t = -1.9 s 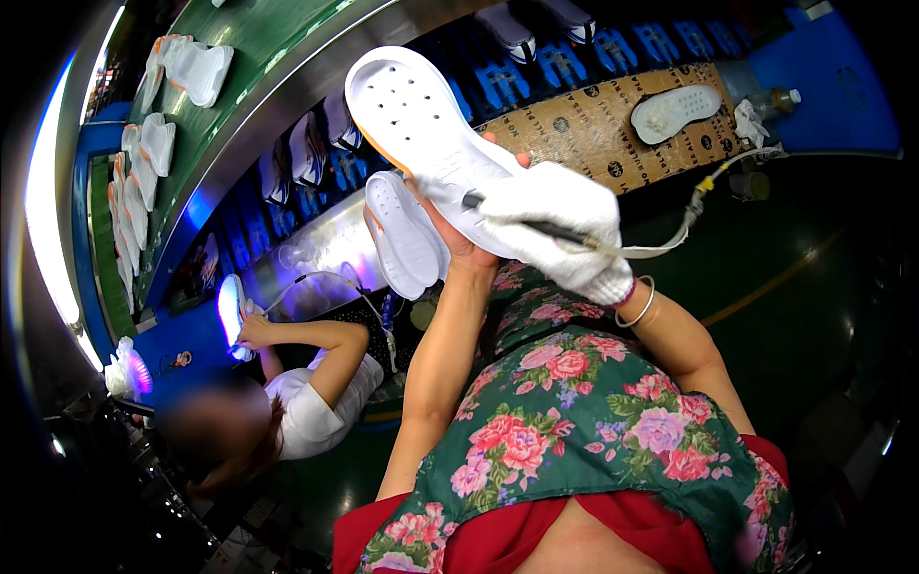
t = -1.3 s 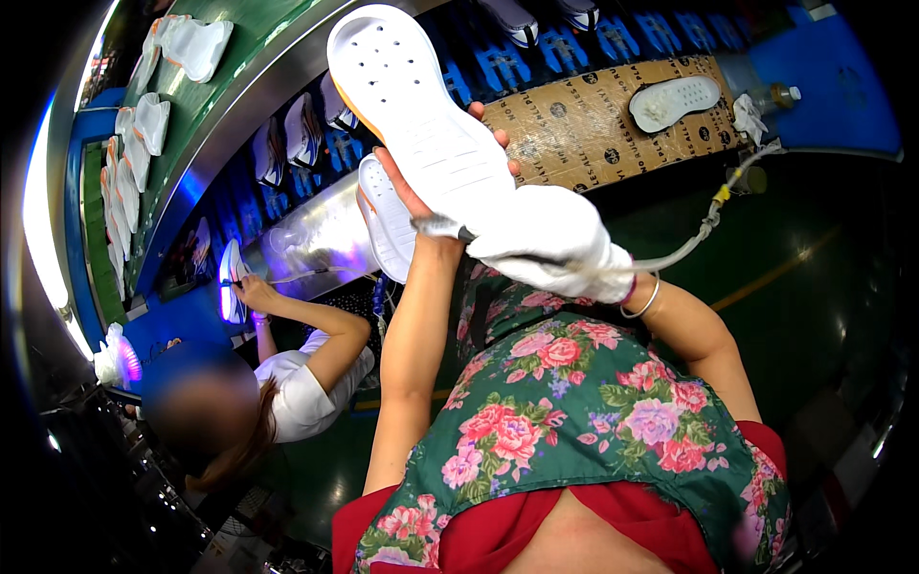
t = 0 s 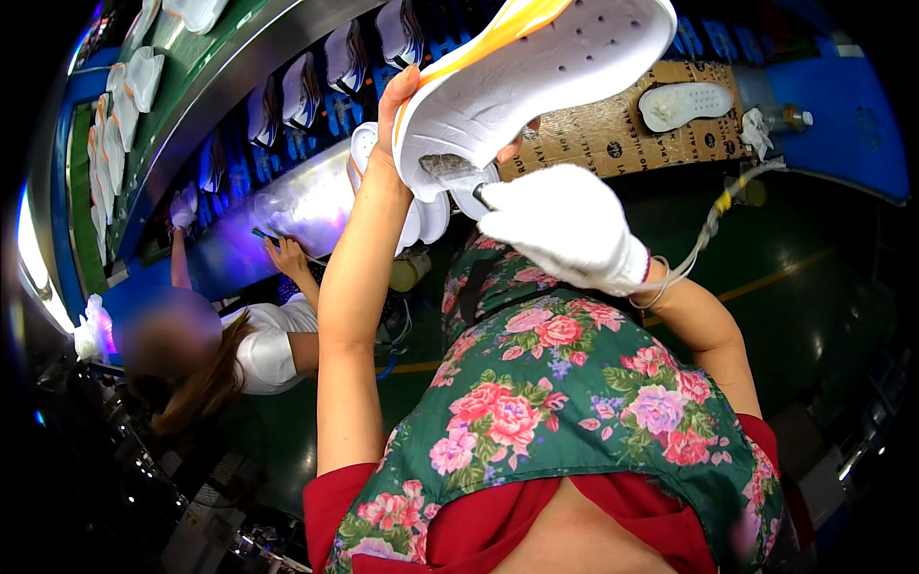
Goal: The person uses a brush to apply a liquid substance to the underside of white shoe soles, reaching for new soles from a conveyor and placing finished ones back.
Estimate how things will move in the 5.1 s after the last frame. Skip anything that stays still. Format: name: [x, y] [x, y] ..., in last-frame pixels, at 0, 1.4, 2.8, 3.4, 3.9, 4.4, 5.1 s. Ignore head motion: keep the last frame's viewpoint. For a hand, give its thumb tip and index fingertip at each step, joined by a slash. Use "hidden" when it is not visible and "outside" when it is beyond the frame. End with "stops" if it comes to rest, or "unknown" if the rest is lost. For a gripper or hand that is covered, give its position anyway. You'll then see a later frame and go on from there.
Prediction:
glue brush with feed tube: [481, 188] [565, 77] [531, 177] [531, 149] [561, 115] [466, 172] [457, 166]
white sole with orange trim: [524, 79] [489, 137] [377, 174] stops
white sole with orange trim: hidden hidden outside outside [316, 203] [485, 207] [492, 178]
left hand: [385, 65]/[511, 55] [429, 130]/[512, 114] [416, 228]/[439, 234] [239, 23]/[233, 18] [224, 220]/[214, 198] [407, 184]/[500, 169] [420, 166]/[500, 130]
right hand: [511, 237]/[491, 227] [570, 105]/[564, 87] [541, 178]/[538, 162] [547, 153]/[544, 137] [588, 128]/[581, 98] [493, 188]/[487, 164] [486, 208]/[457, 177]

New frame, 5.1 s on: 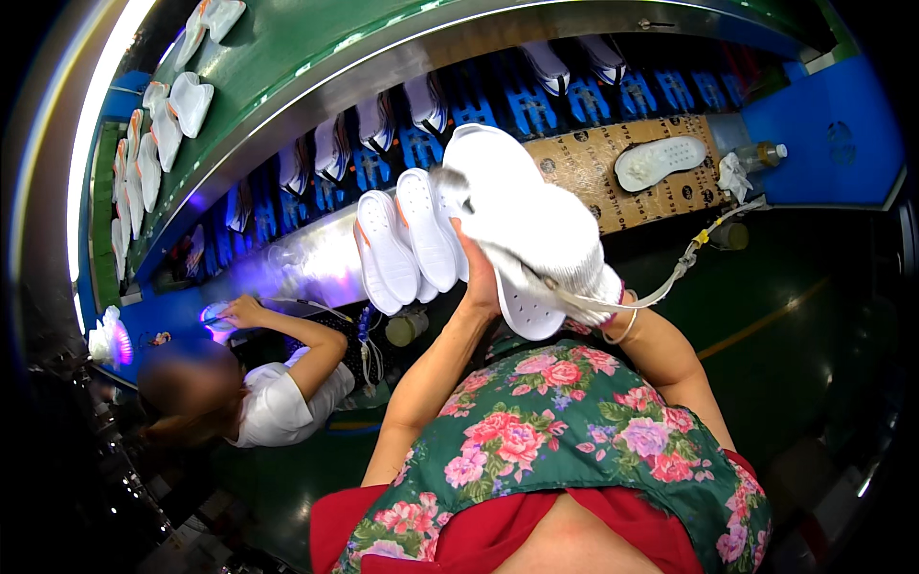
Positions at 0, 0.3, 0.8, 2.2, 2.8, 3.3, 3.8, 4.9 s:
glue brush with feed tube: [481, 218] [473, 207] [437, 261] [456, 260] [444, 289] [442, 283] [486, 253] [454, 245]
white sole with orange trim: [503, 232] [485, 234] [434, 218] [406, 178] [458, 178] [475, 215] [449, 202] [448, 225]
left hand: [445, 221]/[509, 192] [429, 226]/[482, 188] [383, 217]/[435, 180] [337, 173]/[445, 149] [396, 144]/[485, 163] [487, 172]/[488, 179] [419, 164]/[479, 173] [389, 238]/[455, 195]
right hand: [502, 252]/[482, 226] [496, 252]/[474, 231] [470, 276]/[454, 263] [469, 293]/[458, 282] [463, 317]/[447, 313] [462, 308]/[449, 303] [503, 264]/[496, 245] [475, 274]/[469, 255]

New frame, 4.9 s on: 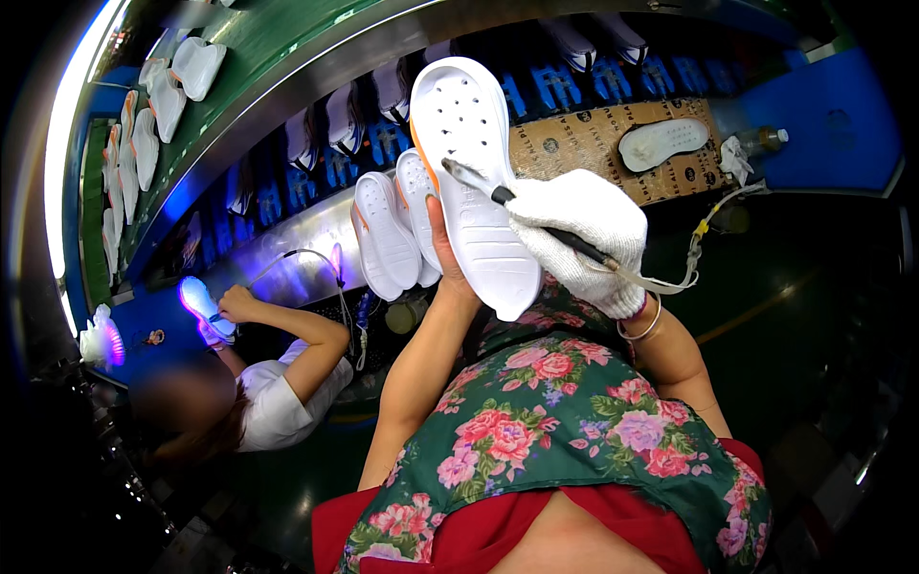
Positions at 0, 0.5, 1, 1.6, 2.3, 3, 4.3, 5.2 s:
glue brush with feed tube: [504, 197] [506, 135] [486, 151] [474, 163] [463, 211] [448, 235] [435, 231] [476, 171]
white sole with orange trim: [475, 191] [503, 181] [504, 161] [484, 152] [435, 140] [402, 121] [464, 122] [446, 171]
left hand: [415, 203]/[482, 162] [474, 201]/[527, 171] [491, 177]/[550, 163] [463, 170]/[531, 151] [396, 162]/[486, 124] [346, 142]/[447, 104] [356, 105]/[473, 100] [395, 162]/[471, 153]
right hand: [524, 227]/[520, 205] [521, 218]/[518, 161] [513, 203]/[507, 168] [507, 208]/[492, 171] [487, 235]/[476, 211] [477, 258]/[469, 241] [457, 271]/[443, 262] [483, 215]/[462, 194]

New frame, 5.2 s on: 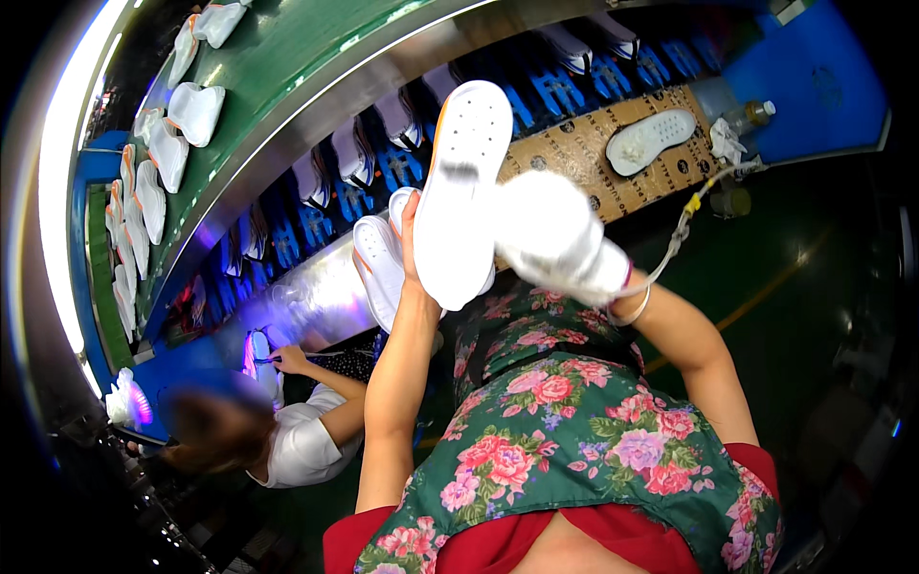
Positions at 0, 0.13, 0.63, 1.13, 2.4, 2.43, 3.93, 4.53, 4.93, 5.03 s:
glue brush with feed tube: [491, 194] [466, 302] [604, 214] [601, 218] [571, 226] [569, 226] [420, 266] [430, 242] [427, 263] [431, 272]
white sole with orange trim: [459, 197] [441, 200] [389, 232] [392, 247] outside stops
white sole with orange trim: hidden hidden hidden hidden [192, 116] [192, 116] [429, 311] [475, 270] [454, 268] [448, 267]
left hand: [409, 194]/[480, 176] [391, 199]/[465, 179] [353, 246]/[415, 222] [351, 263]/[423, 243] outside outside [391, 295]/[468, 268] [436, 260]/[481, 225] [418, 254]/[467, 211] [411, 260]/[459, 220]
right hand: [503, 234]/[482, 217] [489, 319]/[474, 307] [623, 215]/[618, 195] [621, 220]/[620, 202] [592, 228]/[586, 214] [590, 228]/[584, 213] [441, 273]/[425, 260] [462, 261]/[445, 258] [451, 267]/[435, 262] [457, 276]/[443, 269]

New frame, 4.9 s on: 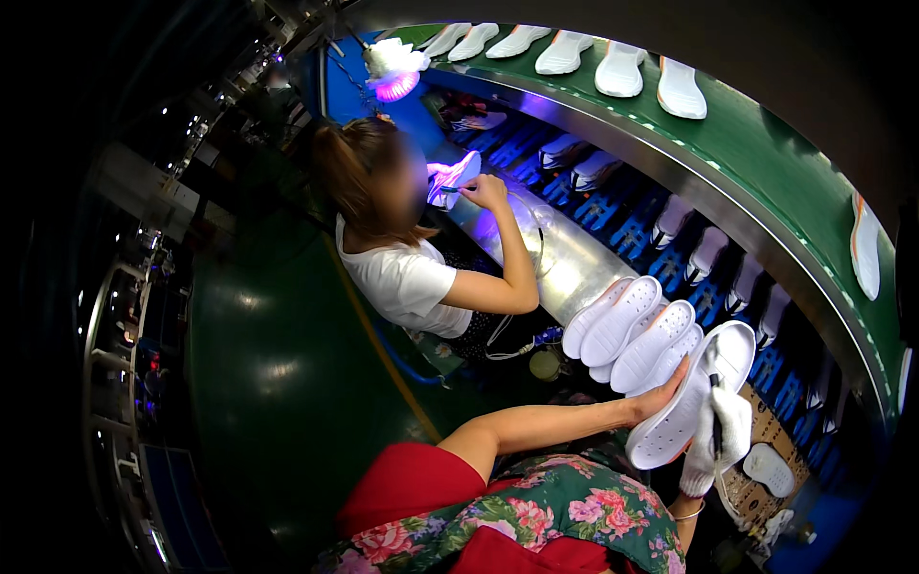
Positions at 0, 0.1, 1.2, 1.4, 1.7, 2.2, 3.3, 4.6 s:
glue brush with feed tube: [715, 385] [708, 390] [701, 416] [692, 412] [685, 417] [693, 424] [674, 419] [697, 419]
white sole with orange trim: [692, 396] [688, 390] [731, 350] [730, 345] [735, 347] [748, 358] [718, 407] [717, 383]
left hand: [683, 359]/[714, 379] [673, 354]/[703, 374] [686, 304]/[730, 363] [685, 293]/[742, 339] [687, 284]/[742, 341] [717, 282]/[752, 355] [746, 402]/[718, 389] [740, 341]/[733, 387]
right hand: [714, 402]/[722, 392] [709, 408]/[717, 399] [690, 436]/[703, 427] [676, 435]/[685, 427] [674, 440]/[685, 430] [681, 445]/[691, 436] [667, 445]/[677, 433] [696, 444]/[702, 434]

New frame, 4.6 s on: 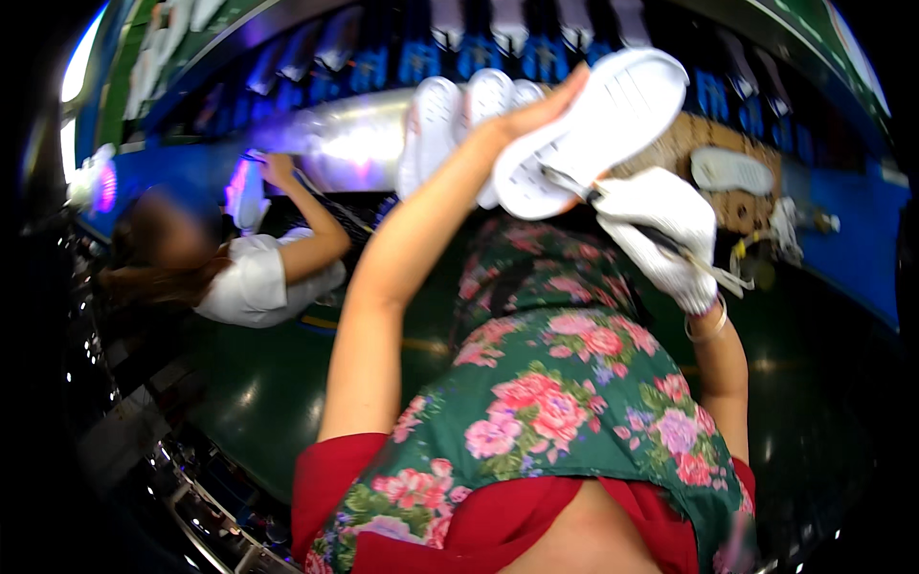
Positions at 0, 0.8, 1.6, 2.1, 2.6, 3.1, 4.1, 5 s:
glue brush with feed tube: [590, 195] [610, 236] [679, 153] [705, 134] [714, 181] [695, 115] [641, 177] [662, 72]
white sole with orange trim: [589, 133] [599, 153] [612, 142] [624, 120] [615, 109] [622, 108] [592, 150] [599, 132]
left hand: [582, 69]/[620, 120] [614, 91]/[617, 138] [570, 73]/[634, 99] [572, 67]/[628, 71] [567, 63]/[618, 70] [580, 107]/[604, 84] [566, 132]/[594, 134] [559, 129]/[613, 123]
right hand: [614, 222]/[610, 209] [631, 256]/[630, 241] [691, 179]/[698, 154] [731, 162]/[720, 137] [732, 207]/[731, 187] [704, 147]/[709, 123] [635, 195]/[638, 167] [649, 159]/[665, 108]

